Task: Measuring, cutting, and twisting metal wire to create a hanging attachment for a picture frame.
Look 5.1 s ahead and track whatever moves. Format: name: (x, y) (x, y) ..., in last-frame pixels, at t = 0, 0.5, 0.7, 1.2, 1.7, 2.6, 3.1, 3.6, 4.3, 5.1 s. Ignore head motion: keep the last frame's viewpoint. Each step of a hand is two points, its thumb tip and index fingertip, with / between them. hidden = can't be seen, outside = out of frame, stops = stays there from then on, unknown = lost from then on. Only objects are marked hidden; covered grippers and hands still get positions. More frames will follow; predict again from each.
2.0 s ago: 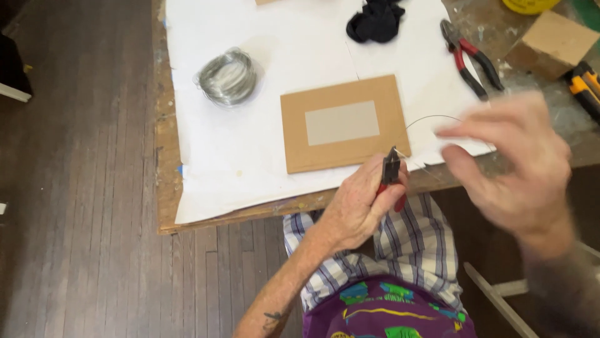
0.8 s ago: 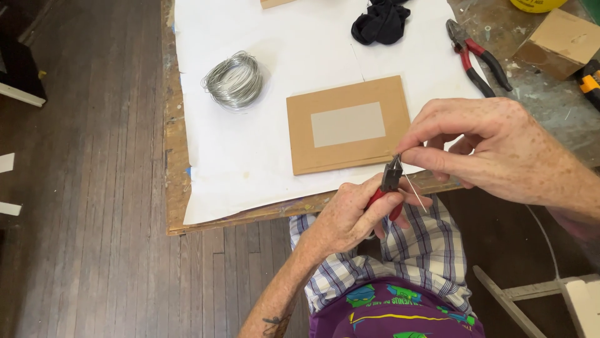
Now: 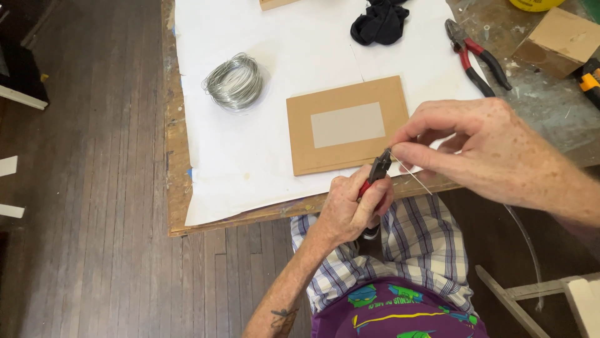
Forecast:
small red-handled pliers: (376, 176) (368, 167) (370, 173) (374, 194) (389, 206) (389, 181) (389, 183) (392, 176) (392, 174) (391, 170)
cut length of thin wire: (514, 214) (399, 139) (491, 141) (434, 154) (414, 177) (557, 241) (393, 145) (420, 161) (428, 185) (581, 257)
left hand: (383, 181)/(386, 196) (375, 176)/(378, 188) (377, 180)/(379, 192) (385, 202)/(379, 214) (400, 210)/(398, 222) (398, 191)/(397, 196) (400, 190)/(398, 198) (397, 183)/(389, 193) (394, 179)/(396, 197) (393, 177)/(392, 198)
right hand: (400, 155)/(396, 153) (410, 158)/(411, 145) (425, 156)/(429, 150) (467, 127)/(436, 139) (437, 142)/(407, 140) (423, 166)/(415, 160) (420, 164)/(410, 151) (431, 165)/(424, 152) (433, 170)/(425, 150) (439, 159)/(424, 140)

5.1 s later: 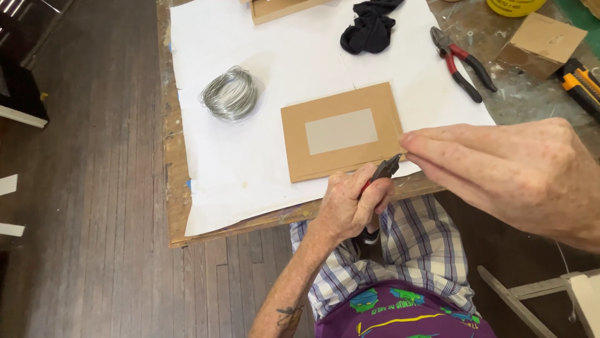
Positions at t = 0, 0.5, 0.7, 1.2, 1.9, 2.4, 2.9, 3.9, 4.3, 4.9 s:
cut length of thin wire: (560, 249) (416, 190) (404, 187) (413, 160) (579, 249) (414, 186) (414, 164) (429, 158) (415, 157) (416, 141)
right hand: (423, 161)/(408, 143) (415, 170)/(428, 189) (413, 169)/(412, 151) (416, 161)/(415, 178) (425, 160)/(414, 147) (417, 179)/(416, 159) (418, 156)/(418, 177) (427, 178)/(419, 173) (425, 172)/(420, 152) (433, 167)/(425, 143)

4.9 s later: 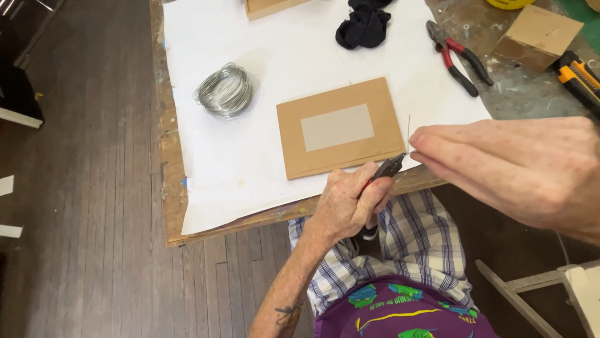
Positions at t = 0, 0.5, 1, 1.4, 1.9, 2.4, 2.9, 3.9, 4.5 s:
small red-handled pliers: (383, 172) (388, 174) (403, 165) (406, 188) (406, 204) (434, 191) (429, 178) (415, 184) (410, 186)
cut length of thin wire: (409, 136) (421, 174) (509, 151) (377, 167) (383, 167) (392, 69) (358, 105) (363, 94) (371, 107)
left hand: (386, 178)/(380, 196) (389, 181)/(385, 197) (360, 179)/(401, 165) (373, 165)/(377, 173) (383, 188)/(382, 182) (388, 170)/(386, 173) (384, 165)/(383, 170) (396, 176)/(392, 159) (397, 177)/(392, 157)
right hand: (424, 163)/(416, 139) (429, 150)/(419, 184) (391, 178)/(366, 169) (394, 200)/(406, 222) (398, 220)/(381, 228) (423, 197)/(409, 190) (418, 181)/(407, 176) (404, 193)/(409, 196) (400, 203)/(399, 183)

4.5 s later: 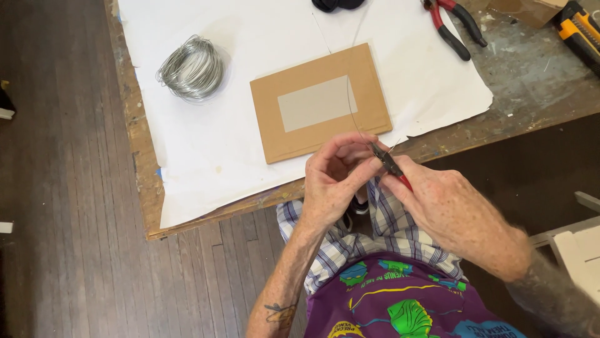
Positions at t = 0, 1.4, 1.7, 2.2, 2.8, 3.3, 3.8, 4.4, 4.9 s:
small red-handled pliers: (395, 170) (412, 174) (442, 171) (500, 154) (560, 93) (594, 36) (559, 56) (493, 91) (493, 91)
large red and black pliers: (447, 14) (447, 14) (447, 14) (447, 14) (447, 14) (447, 14) (447, 14) (422, 77) (449, 91)
cut length of thin wire: (349, 84) (326, 83) (345, 103) (327, 97) (381, 97) (357, 93) (341, 115) (505, 43) (375, 131)
left hand: (379, 163)/(373, 141) (365, 147)/(366, 136) (373, 144)/(374, 138) (391, 169)/(388, 156) (408, 169)/(407, 160) (388, 165)/(389, 157) (366, 154)/(369, 143) (369, 131)/(371, 120) (365, 140)/(366, 137)
right hand: (385, 188)/(384, 167) (392, 174)/(392, 190) (379, 180)/(382, 159) (404, 157)/(415, 143) (487, 94)/(500, 109) (553, 49)/(564, 42) (467, 44)/(483, 26) (387, 104)/(399, 77) (398, 111)/(423, 92)

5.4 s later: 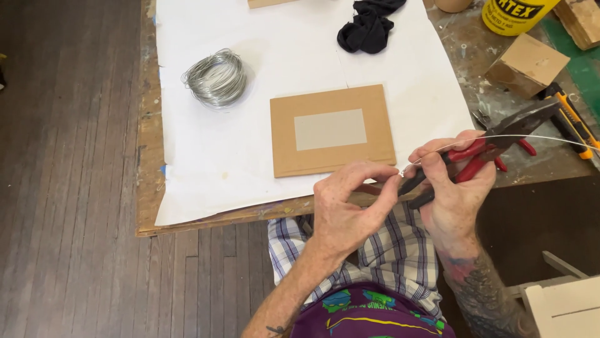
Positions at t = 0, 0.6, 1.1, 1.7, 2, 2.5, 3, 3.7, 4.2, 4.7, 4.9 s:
large red and black pliers: (481, 150) (418, 172) (428, 147) (429, 156) (430, 163) (433, 171) (430, 176) (428, 176) (438, 172) (435, 172) (432, 173)
cut length of thin wire: (506, 136) (514, 176) (528, 203) (528, 209) (527, 199) (535, 215) (537, 217) (536, 210) (535, 210) (529, 204) (529, 202)
left hand: (394, 177)/(396, 175) (393, 164)/(394, 166) (407, 191)/(413, 190) (416, 197)/(422, 198) (415, 199)/(421, 203) (432, 219)/(433, 213) (433, 220)/(434, 216) (424, 214)/(431, 216) (429, 215)/(431, 209) (420, 210)/(418, 216) (419, 213)/(416, 218)
right hand: (428, 152)/(452, 149) (420, 169)/(403, 164) (412, 137)/(411, 128) (409, 144)/(412, 139) (401, 147)/(410, 146) (396, 145)/(412, 156) (390, 154)/(408, 168) (391, 147)/(411, 168) (417, 135)/(426, 162) (411, 131)/(424, 160) (405, 133)/(419, 158)

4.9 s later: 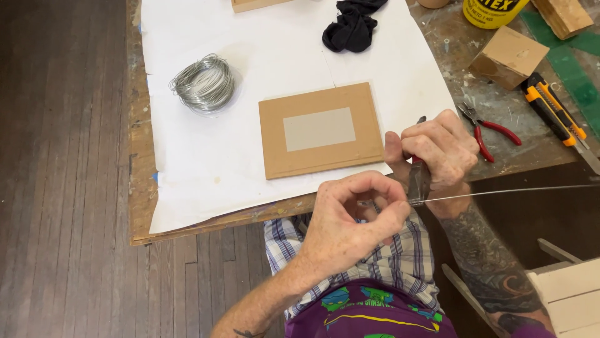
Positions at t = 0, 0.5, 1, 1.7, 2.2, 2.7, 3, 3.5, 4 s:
large red and black pliers: (418, 166) (417, 169) (409, 52) (408, 58) (407, 64) stops
cut length of thin wire: (514, 191) (510, 192) (339, 58) (312, 94) stops
picture frame with brown backing: (320, 130) (320, 130) (320, 130) (320, 130) (320, 130) (317, 125) (319, 127) (317, 102) (319, 111)
left hand: (407, 206)/(404, 212) (408, 208)/(405, 209) (253, 120)/(256, 122) (247, 136)/(252, 127) (268, 174)/(264, 167) (263, 175)/(263, 169) (266, 181)/(260, 166) (232, 114)/(225, 94) (236, 127)/(240, 119)
right hand: (390, 128)/(406, 152) (402, 130)/(417, 163) (395, 55)/(423, 57) unknown

